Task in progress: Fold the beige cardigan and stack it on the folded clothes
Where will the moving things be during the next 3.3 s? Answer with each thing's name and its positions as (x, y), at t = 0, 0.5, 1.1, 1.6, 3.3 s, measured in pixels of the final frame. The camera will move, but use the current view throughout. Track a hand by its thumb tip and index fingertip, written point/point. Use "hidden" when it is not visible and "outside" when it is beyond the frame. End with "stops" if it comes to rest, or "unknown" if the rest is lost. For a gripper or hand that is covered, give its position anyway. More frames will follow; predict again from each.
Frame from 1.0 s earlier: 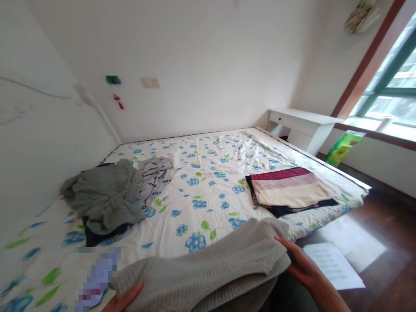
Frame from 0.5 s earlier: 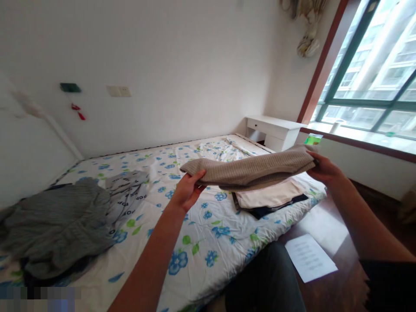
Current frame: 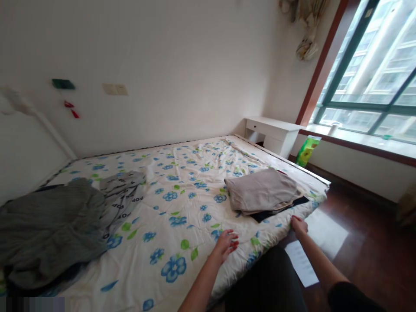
gray-green cable-knit sweater: (53, 227) (53, 227) (53, 227) (33, 221) (118, 213)
left hand: (238, 232)/(233, 229) (164, 290)/(162, 283) (85, 291)/(98, 276) (45, 230)/(46, 230) outside

